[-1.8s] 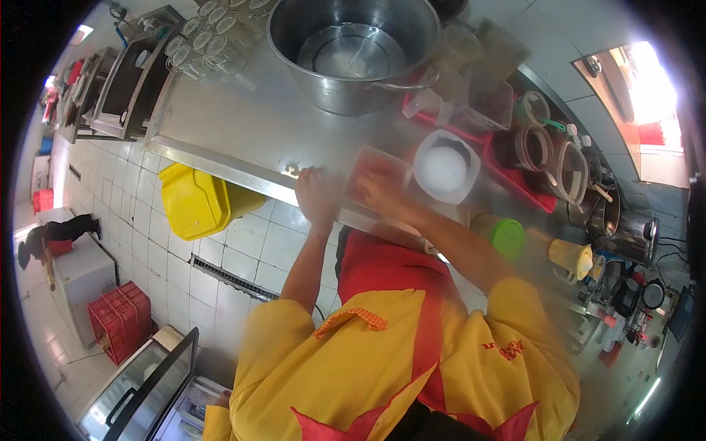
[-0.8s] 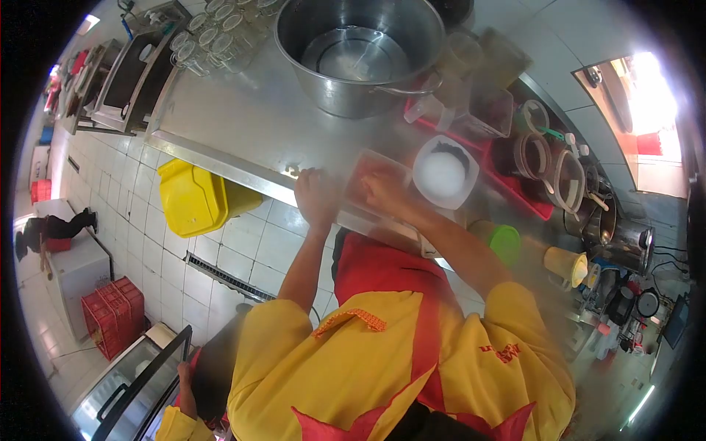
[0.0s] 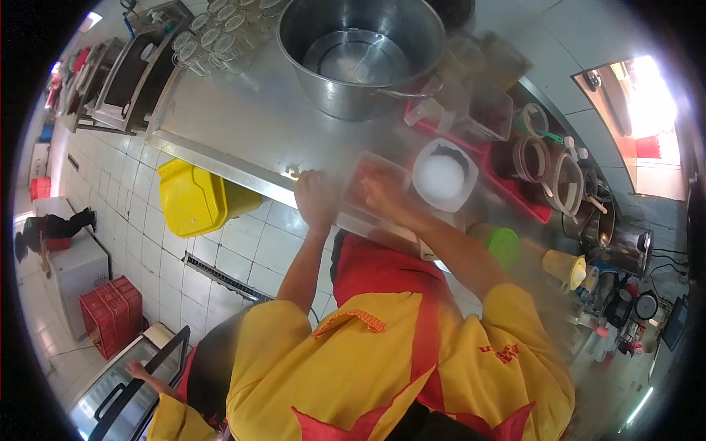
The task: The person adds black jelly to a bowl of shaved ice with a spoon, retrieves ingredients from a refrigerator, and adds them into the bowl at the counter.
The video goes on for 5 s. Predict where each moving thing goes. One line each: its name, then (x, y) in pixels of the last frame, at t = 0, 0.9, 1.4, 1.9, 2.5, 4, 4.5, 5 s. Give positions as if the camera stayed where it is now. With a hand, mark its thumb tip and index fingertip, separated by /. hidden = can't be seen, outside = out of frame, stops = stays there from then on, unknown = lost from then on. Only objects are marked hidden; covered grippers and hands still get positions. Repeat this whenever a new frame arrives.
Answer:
right hand: (372, 195)/(370, 189) (372, 179)/(372, 173) (366, 191)/(364, 182) (415, 185)/(418, 182) (373, 198)/(370, 189) (423, 193)/(420, 187) (440, 201)/(438, 194) (369, 197)/(363, 180)

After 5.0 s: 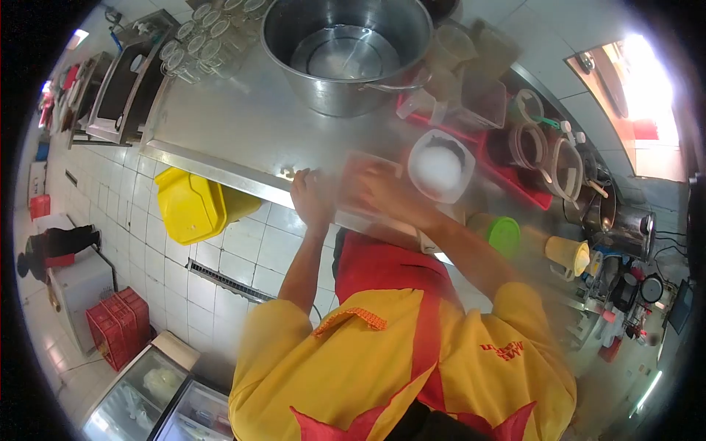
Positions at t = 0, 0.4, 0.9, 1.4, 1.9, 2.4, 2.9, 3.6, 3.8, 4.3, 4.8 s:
translucent square lid: (439, 232) (439, 232) (439, 232) (439, 232) (439, 232) (439, 232) (439, 232) (443, 228) (443, 231) (439, 241) (383, 191)
left hand: (327, 180)/(317, 172) (329, 179)/(317, 170) (329, 179)/(317, 172) (331, 178)/(320, 171) (331, 178)/(320, 171) (331, 179)/(321, 172) (329, 180)/(320, 172) (333, 180)/(326, 175) (318, 180)/(316, 177) (417, 241)/(412, 244) (355, 199)/(353, 198)
right hand: (365, 193)/(358, 176) (348, 193)/(349, 177) (342, 200)/(345, 195) (357, 185)/(352, 184) (442, 192)/(442, 190) (449, 194)/(447, 191) (430, 194)/(426, 187) (445, 256)/(447, 243) (441, 262)/(443, 253) (431, 269)/(435, 264) (405, 213)/(409, 213)

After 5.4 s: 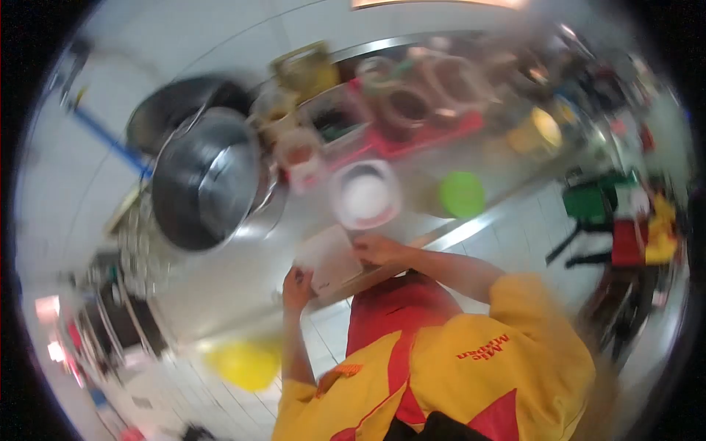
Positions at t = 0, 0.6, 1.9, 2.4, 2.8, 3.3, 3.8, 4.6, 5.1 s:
clear square tub of red fruit: (330, 262) (423, 288) (470, 433) outside (366, 426) (371, 392) (369, 408) outside outside
translucent square lid: (329, 258) (465, 330) outside outside outside (387, 417) (379, 428) outside outside
left hand: (311, 272)/(307, 273) (433, 321)/(436, 291) (498, 439)/(492, 435) outside outside outside outside outside outside
right hand: (351, 256)/(359, 255) (450, 341)/(449, 315) outside outside (373, 440)/(372, 430) (381, 408)/(382, 397) (373, 418)/(376, 410) outside outside

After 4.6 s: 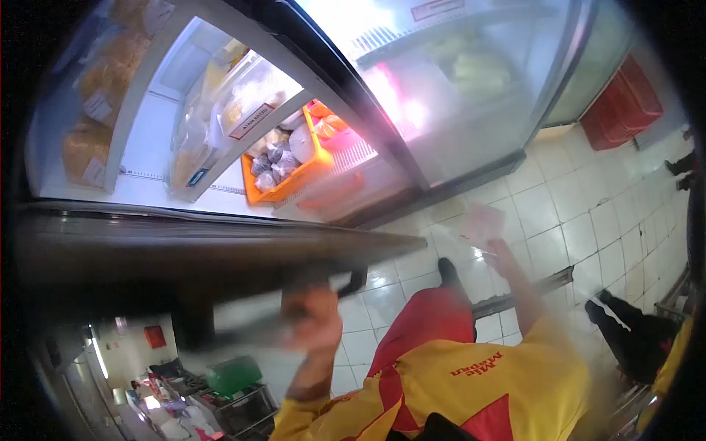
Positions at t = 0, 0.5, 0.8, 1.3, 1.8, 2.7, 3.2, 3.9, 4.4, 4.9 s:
clear square tub of red fruit: (482, 226) (379, 196) (380, 175) hidden hidden hidden hidden hidden hidden hidden
translucent square lid: (482, 223) (377, 194) (378, 173) hidden hidden hidden hidden hidden hidden hidden
glass fridge door with paper sheet: (232, 259) (217, 329) (232, 328) (252, 332) (257, 344) (235, 252) (237, 164) (199, 188) (188, 202) (192, 187)
plain glass fridge door: (463, 94) (463, 94) (463, 94) (474, 96) (500, 96) (640, 198) (608, 196) stops
left hand: (275, 323)/(314, 297) (265, 400)/(269, 390) (272, 409)/(273, 400) (282, 403)/(276, 404) (292, 399)/(289, 403) (252, 338)/(294, 321) (270, 151)/(318, 147) (294, 109)/(320, 131) (299, 110)/(315, 126) (296, 111)/(318, 132)
right hand: (494, 243)/(494, 237) (385, 199)/(388, 198) (381, 178)/(386, 176) (404, 201)/(405, 197) (415, 205)/(417, 199) (541, 291)/(544, 286) (554, 304)/(554, 296) (474, 131)/(470, 136) (475, 119)/(474, 122) (483, 146)/(484, 144)

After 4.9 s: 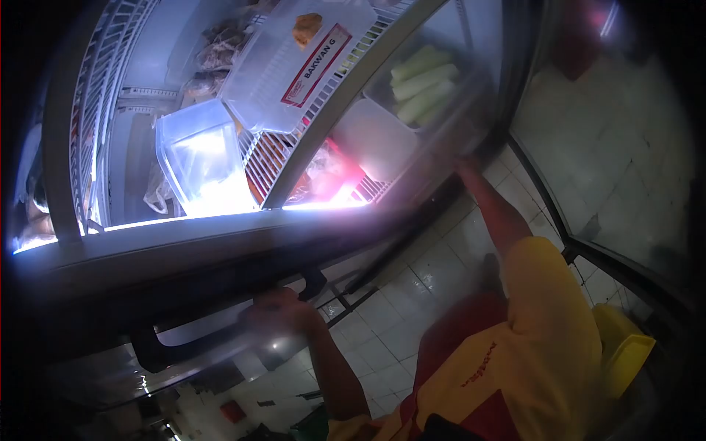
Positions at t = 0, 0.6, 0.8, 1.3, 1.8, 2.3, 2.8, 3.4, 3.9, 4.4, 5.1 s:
glass fridge door with paper sheet: (210, 325) (206, 320) (203, 317) (230, 307) (273, 319) stops
clear tub of yellow pieces: hidden (464, 150) (467, 151) (533, 226) (535, 223) (544, 215) (551, 258) (543, 288) stops
left hand: (245, 318)/(276, 305) (248, 317)/(273, 305) (250, 300)/(271, 302) (338, 279)/(317, 281) (549, 227)/(547, 221) (555, 216)/(552, 208) (450, 134)/(445, 124) (445, 119)/(435, 109) (440, 123)/(432, 113) (435, 129)/(427, 118) (443, 125)/(437, 113)
right hand: (454, 156)/(454, 150) (469, 174)/(470, 166) (478, 176)/(478, 169) (549, 244)/(554, 248) (553, 250)/(559, 249) (557, 238)/(562, 242) (562, 279)/(564, 281) (553, 309)/(551, 311) (550, 311)/(551, 311) stops

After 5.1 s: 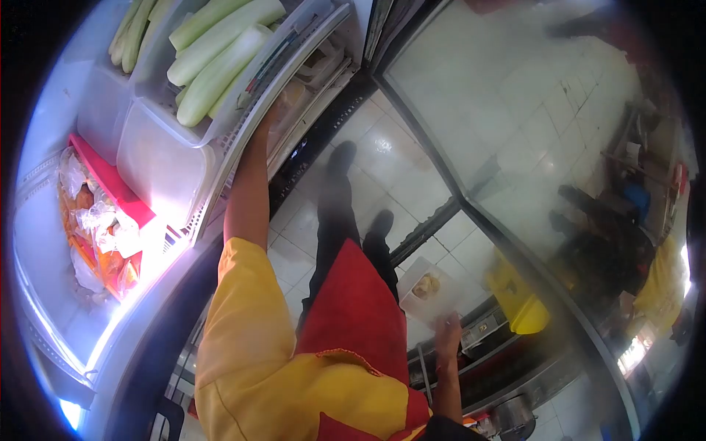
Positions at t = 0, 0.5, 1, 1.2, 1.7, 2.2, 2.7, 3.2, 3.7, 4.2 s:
clear tub of yellow pieces: (429, 290) (427, 289) (427, 294) (426, 294) (422, 296) (429, 294) (434, 290) (336, 139) (300, 145) (302, 146)
yellow fruit piece: hidden hidden hidden hidden hidden (281, 100) (261, 126) (292, 249) (270, 235) (277, 232)
left hand: (278, 84)/(269, 69) (276, 84)/(267, 70) (279, 81)/(268, 68) (282, 80)/(271, 67) (286, 77)/(275, 66) (274, 95)/(257, 84) (263, 105)/(265, 106) (284, 241)/(287, 247) (257, 240)/(263, 246) (265, 236)/(270, 243)
right hand: (441, 316)/(444, 318) (440, 315)/(443, 318) (439, 319)/(441, 320) (438, 322)/(440, 321) (435, 321)/(437, 321) (440, 320)/(441, 319) (446, 314)/(445, 313) (365, 172)/(363, 162) (317, 161)/(315, 153) (321, 164)/(319, 158)

